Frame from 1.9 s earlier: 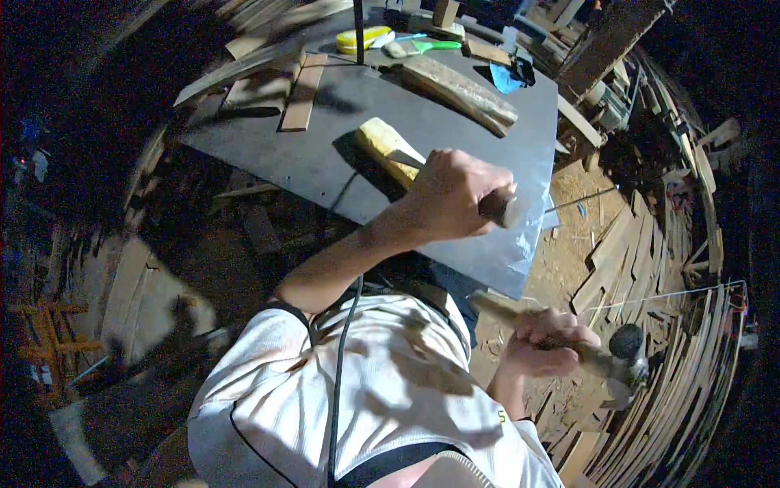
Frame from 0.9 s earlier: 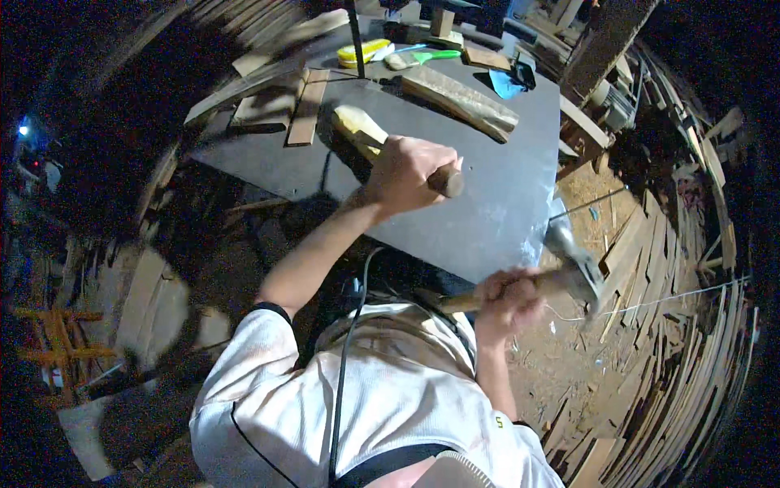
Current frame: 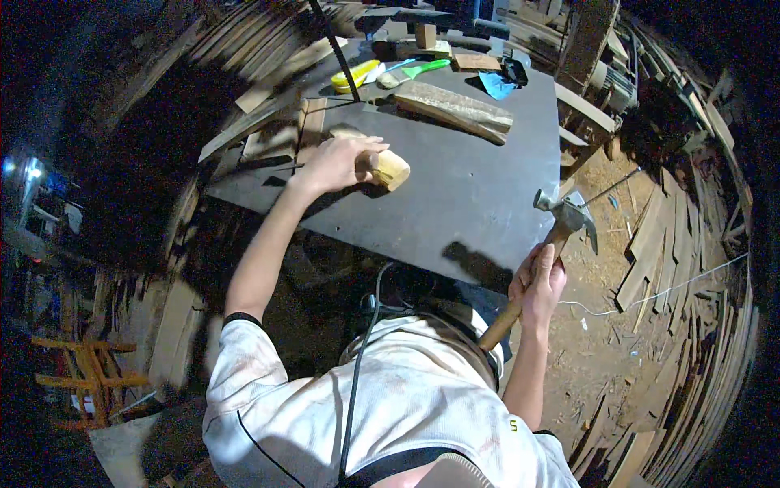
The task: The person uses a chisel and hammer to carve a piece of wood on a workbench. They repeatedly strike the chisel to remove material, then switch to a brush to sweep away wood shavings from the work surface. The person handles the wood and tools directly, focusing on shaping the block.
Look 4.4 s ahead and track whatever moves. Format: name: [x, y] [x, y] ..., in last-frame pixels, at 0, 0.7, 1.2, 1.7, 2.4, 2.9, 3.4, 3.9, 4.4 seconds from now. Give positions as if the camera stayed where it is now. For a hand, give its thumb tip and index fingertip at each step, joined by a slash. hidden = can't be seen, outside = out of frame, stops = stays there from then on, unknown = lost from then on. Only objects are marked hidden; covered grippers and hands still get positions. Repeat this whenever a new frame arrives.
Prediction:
wooden-handled chisel: [361, 159] [481, 256] [493, 230] [488, 215] [398, 194] [365, 203] stops
claw hammer: [546, 254] [553, 249] [622, 305] [591, 366] [546, 263] [534, 253] [530, 257] [532, 253] [539, 210]
pale yellow wood block: [378, 162] [423, 176] [423, 176] [423, 176] [423, 176] [423, 176] [426, 151] [434, 159] [431, 160]
left hand: [370, 178]/[386, 146] [527, 312]/[506, 293] [542, 268]/[539, 254] [530, 241]/[530, 229] [446, 207]/[424, 193] [404, 230]/[404, 180] [407, 171]/[394, 129] [431, 174]/[412, 135] [424, 161]/[407, 134]
right hand: [548, 246]/[532, 261] [556, 243]/[540, 260] [620, 308]/[610, 302] [578, 358]/[577, 339] [545, 254]/[536, 257] [527, 243]/[524, 251] [519, 242]/[517, 250] [524, 246]/[526, 236] [527, 212]/[552, 188]

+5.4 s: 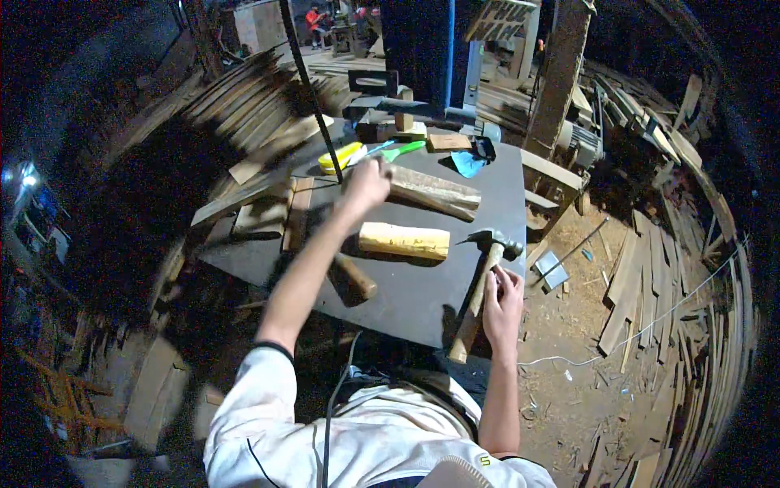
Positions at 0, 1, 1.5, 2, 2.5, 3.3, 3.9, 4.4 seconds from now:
greyish-brown split wood piece: [431, 192] [420, 155] [426, 196] [425, 203] stops
yellow scrub brush: [342, 156] [342, 156] [342, 156] [342, 156] [317, 161] [332, 160] [348, 150] [343, 147]
left hand: [380, 174]/[371, 172] [399, 185]/[386, 157] [419, 211]/[398, 187] [375, 169]/[354, 153] [376, 169]/[352, 164] [369, 184]/[366, 181] [390, 182]/[389, 175] [401, 180]/[384, 173]
right hand: [484, 274]/[492, 266] [482, 277]/[487, 267] [489, 282]/[492, 273] [494, 287]/[493, 278] [500, 287]/[497, 282] [504, 287]/[499, 283] [507, 284]/[501, 281] [508, 284]/[505, 279]

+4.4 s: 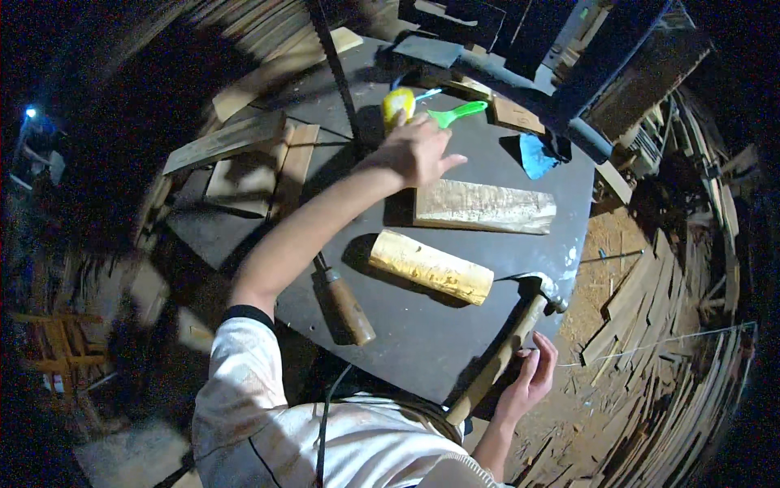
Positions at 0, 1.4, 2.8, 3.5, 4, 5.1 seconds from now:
green-handled paintbrush: [448, 116] [448, 116] [448, 116] [448, 116] [445, 119] [478, 399]
left hand: [463, 162]/[442, 140] [460, 170]/[440, 147] [468, 170]/[449, 147] [451, 144]/[453, 123] [443, 143]/[429, 127] [438, 383]/[467, 350]
right hand: [540, 351]/[538, 338] [533, 93]/[537, 87] [564, 151]/[575, 145] [513, 229]/[518, 200] [559, 329]/[566, 310] [530, 365]/[537, 328]

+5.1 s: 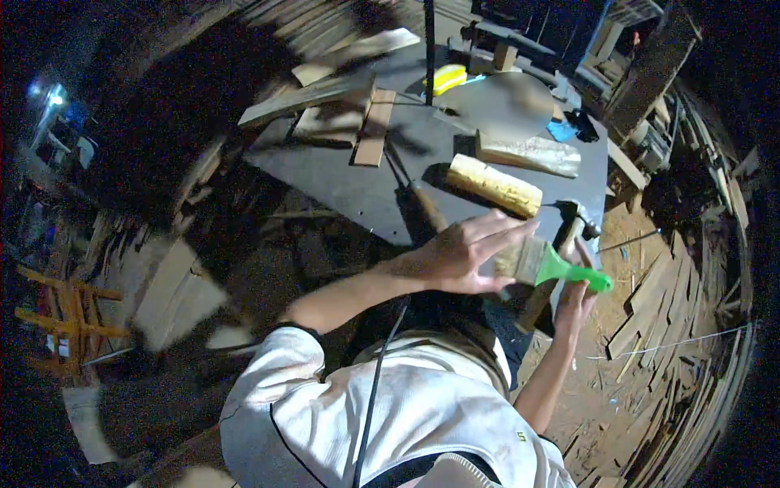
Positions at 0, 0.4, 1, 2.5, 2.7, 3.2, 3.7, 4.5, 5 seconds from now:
pale yellow wood block: [494, 185] [494, 185] [500, 172] [514, 124] [520, 128] [522, 137] [522, 136] [524, 145] [528, 158]
green-handled paintbrush: [551, 266] [567, 274] [610, 228] [596, 161] [601, 162] [591, 162] [607, 164] [592, 165] [611, 173]
left hand: [507, 281]/[535, 222] [381, 156]/[367, 148] [479, 178]/[488, 126] [498, 124]/[482, 99] [502, 130]/[489, 106] [504, 137]/[495, 114] [509, 151]/[501, 120] [505, 160]/[504, 130] [501, 164]/[505, 125]
right hand: [579, 275]/[578, 252] [576, 274]/[569, 267] [596, 214]/[589, 208] [585, 153]/[574, 151] [587, 154]/[579, 151] [581, 154]/[568, 155] [599, 161]/[584, 158] [586, 155]/[576, 157] [599, 160]/[585, 167]

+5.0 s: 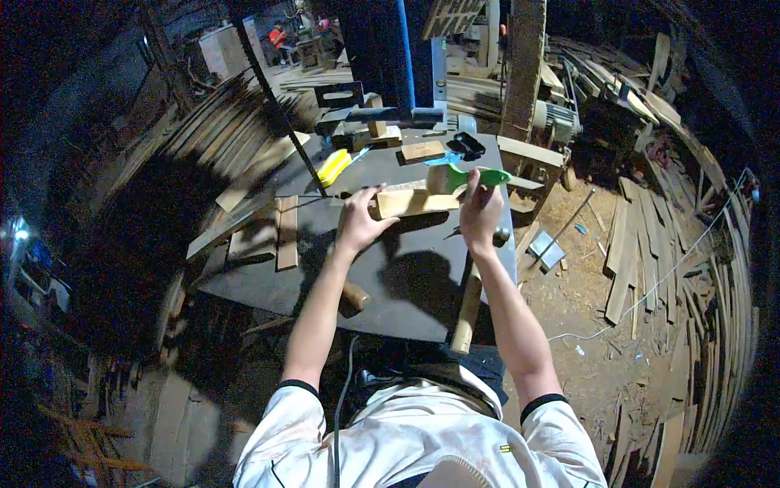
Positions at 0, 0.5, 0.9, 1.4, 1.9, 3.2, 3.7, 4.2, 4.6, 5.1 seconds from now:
pale yellow wood block: [414, 203] [408, 198] [411, 193] [409, 188] [399, 194] [410, 196] [399, 191] [390, 182] [398, 181] [399, 178]
green-handled paintbrush: [466, 179] [447, 181] [458, 174] [469, 172] [443, 177] [467, 177] [457, 174] [453, 176] [457, 175] [441, 181]
left hand: [396, 218]/[385, 185] [393, 209]/[387, 189] [383, 207]/[381, 187] [388, 210]/[378, 184] [391, 204]/[375, 176] [398, 210]/[377, 189] [386, 202]/[367, 186] [381, 197]/[366, 182] [392, 203]/[371, 158] [395, 207]/[374, 164]
right hand: [469, 170]/[465, 183] [459, 176]/[457, 179] [469, 171]/[466, 167] [477, 169]/[476, 170] [458, 174]/[457, 173] [474, 170]/[469, 176] [466, 174]/[464, 174] [457, 175]/[455, 170] [460, 174]/[457, 170] [455, 175]/[448, 176]

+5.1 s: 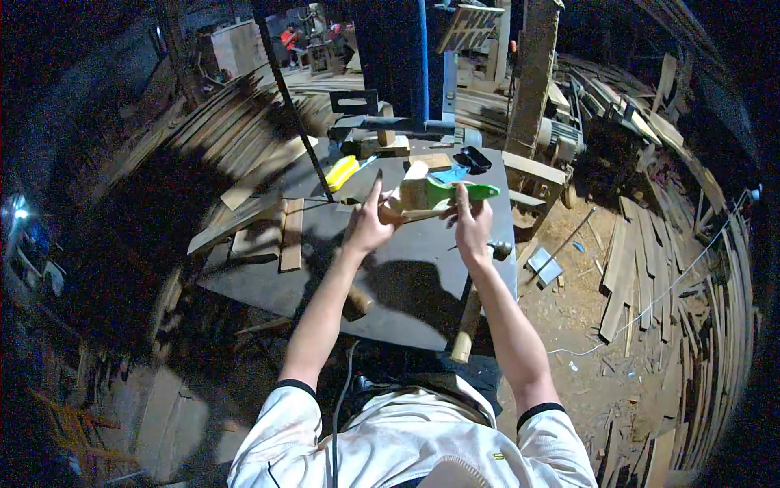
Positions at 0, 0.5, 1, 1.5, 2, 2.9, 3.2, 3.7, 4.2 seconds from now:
pale yellow wood block: [406, 187] [405, 194] [410, 202] [407, 196] [404, 196] [400, 189] [398, 192] [409, 189] [386, 187]
green-handled paintbrush: [447, 193] [450, 193] [444, 192] [483, 183] [443, 193] [469, 184] [465, 186] [468, 186] [481, 186]
left hand: [400, 215]/[383, 172] [391, 209]/[379, 181] [388, 215]/[385, 188] [388, 202]/[380, 188] [370, 187]/[376, 202] [372, 190]/[368, 199] [371, 191]/[369, 203] [381, 192]/[380, 208] [381, 202]/[362, 197]
right hand: [462, 187]/[454, 187] [455, 190]/[453, 189] [457, 188]/[453, 190] [483, 184]/[480, 183] [453, 190]/[449, 191] [470, 184]/[469, 182] [470, 183]/[467, 184] [468, 188]/[467, 183] [485, 182]/[485, 182]

